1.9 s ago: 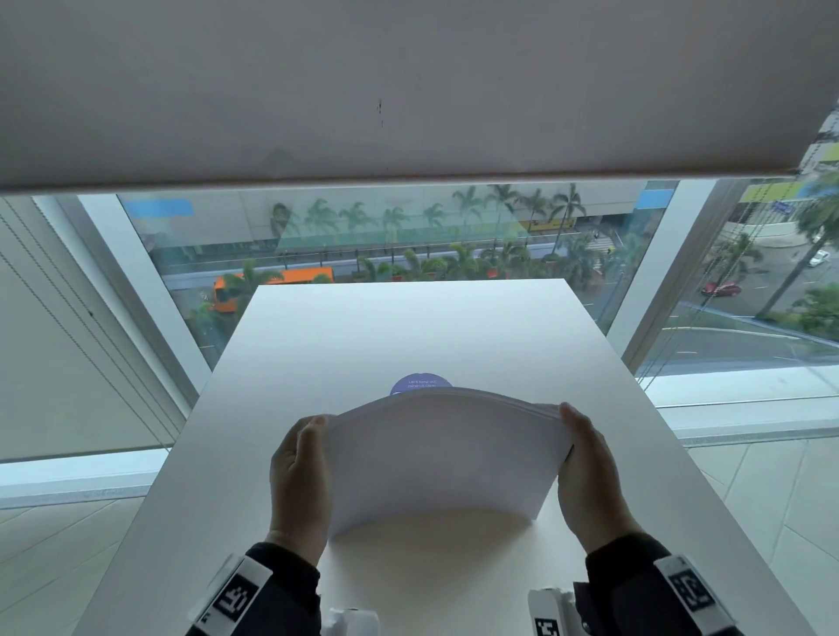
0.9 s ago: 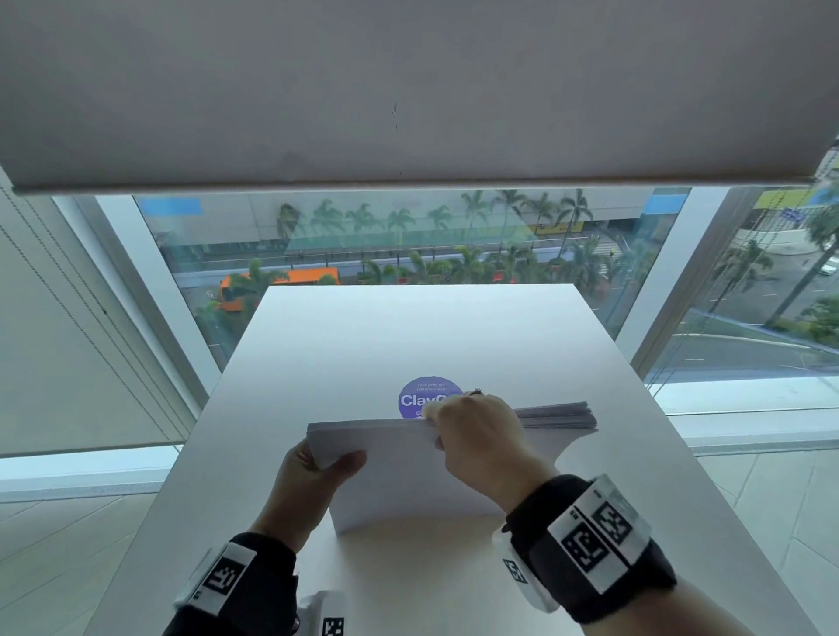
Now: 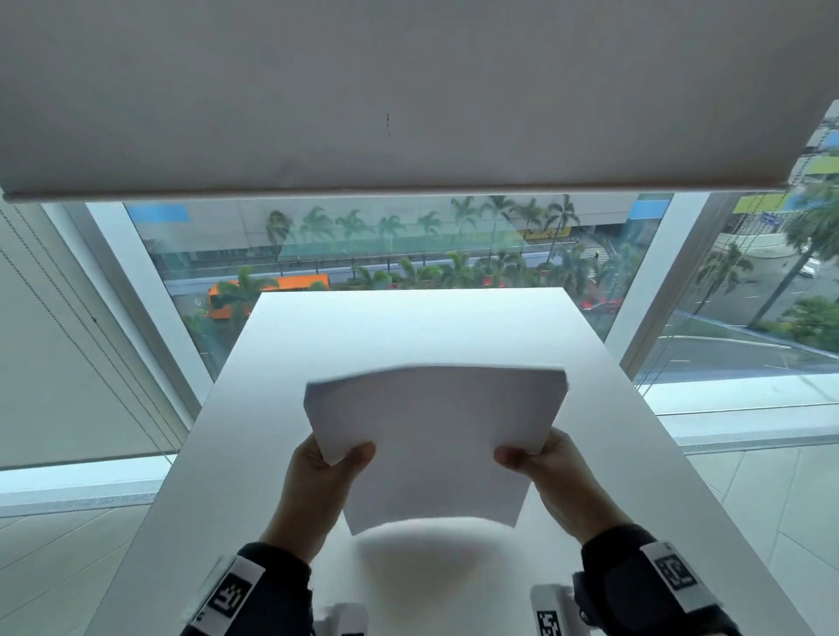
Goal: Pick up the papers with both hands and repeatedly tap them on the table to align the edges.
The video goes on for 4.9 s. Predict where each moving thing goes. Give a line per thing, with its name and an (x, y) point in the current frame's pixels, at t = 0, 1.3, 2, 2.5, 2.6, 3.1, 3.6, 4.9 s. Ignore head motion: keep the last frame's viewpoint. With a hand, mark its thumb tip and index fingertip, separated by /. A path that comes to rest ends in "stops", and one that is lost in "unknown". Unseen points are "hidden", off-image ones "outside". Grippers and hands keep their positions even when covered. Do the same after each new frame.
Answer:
stack of white papers: (435, 446) (429, 470) (422, 514) (418, 512) (422, 511) (435, 463) (435, 463) (444, 466)
left hand: (374, 449)/(374, 435) (374, 448)/(390, 414) (392, 459)/(390, 445) (399, 459)/(395, 449) (388, 456)/(386, 454) (377, 451)/(390, 438) (339, 408)/(360, 397) (339, 389)/(364, 408)
right hand: (488, 458)/(491, 437) (484, 451)/(487, 383) (339, 457)/(317, 358) (331, 435)/(294, 359) (342, 429)/(299, 360) (525, 424)/(545, 420) (564, 412)/(531, 398) (564, 397)/(561, 403)

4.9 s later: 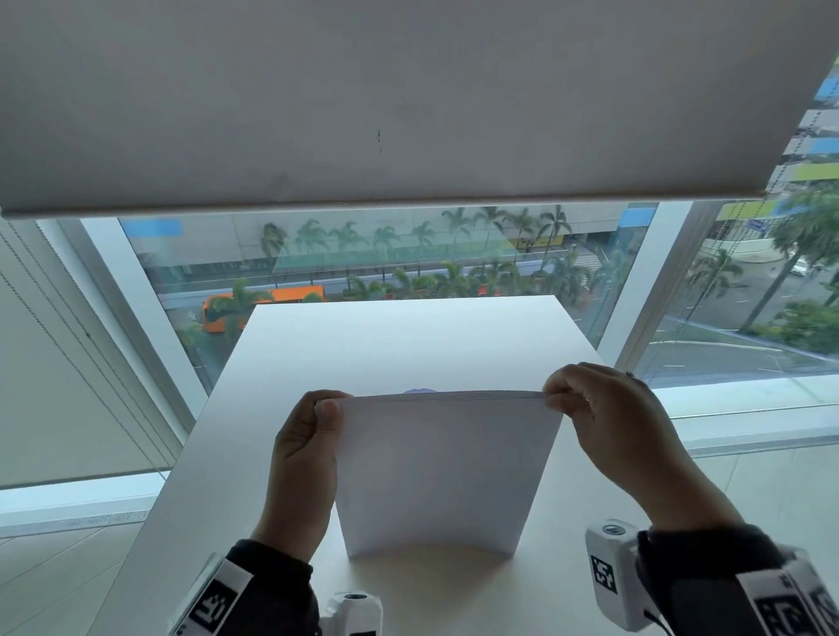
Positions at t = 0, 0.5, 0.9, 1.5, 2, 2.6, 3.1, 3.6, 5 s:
stack of white papers: (438, 472) (439, 469) (440, 459) (443, 476) (442, 473) (446, 473) (428, 437) (420, 430) (416, 426)
left hand: (334, 398)/(359, 416) (372, 450)/(362, 412) (366, 448)/(370, 426) (378, 452)/(375, 426) (368, 491)/(381, 457) (365, 520)/(381, 482) (365, 492)/(373, 489) (362, 458)/(355, 448) (364, 490)/(366, 471)
right hand: (554, 402)/(551, 408) (507, 452)/(508, 406) (517, 432)/(509, 414) (518, 441)/(507, 420) (535, 426)/(536, 410) (527, 505)/(509, 508) (512, 505)/(486, 502) (486, 407)/(460, 454) (489, 478)/(472, 457)

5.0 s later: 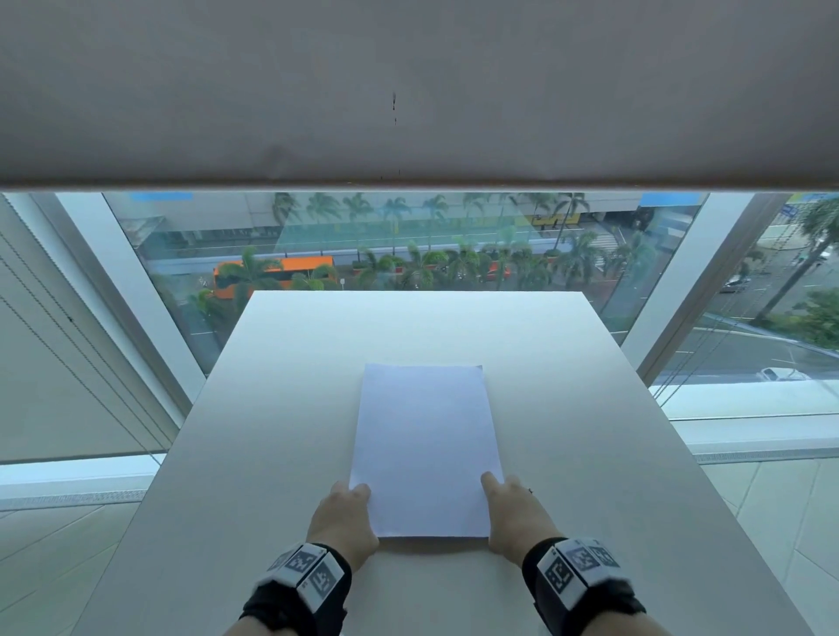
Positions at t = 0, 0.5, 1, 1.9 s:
left hand: (363, 521)/(366, 496) (363, 523)/(365, 511) (374, 527)/(358, 520) (346, 512)/(348, 513)
right hand: (506, 517)/(487, 488) (505, 517)/(487, 486) (487, 529)/(487, 483) (507, 504)/(510, 507)

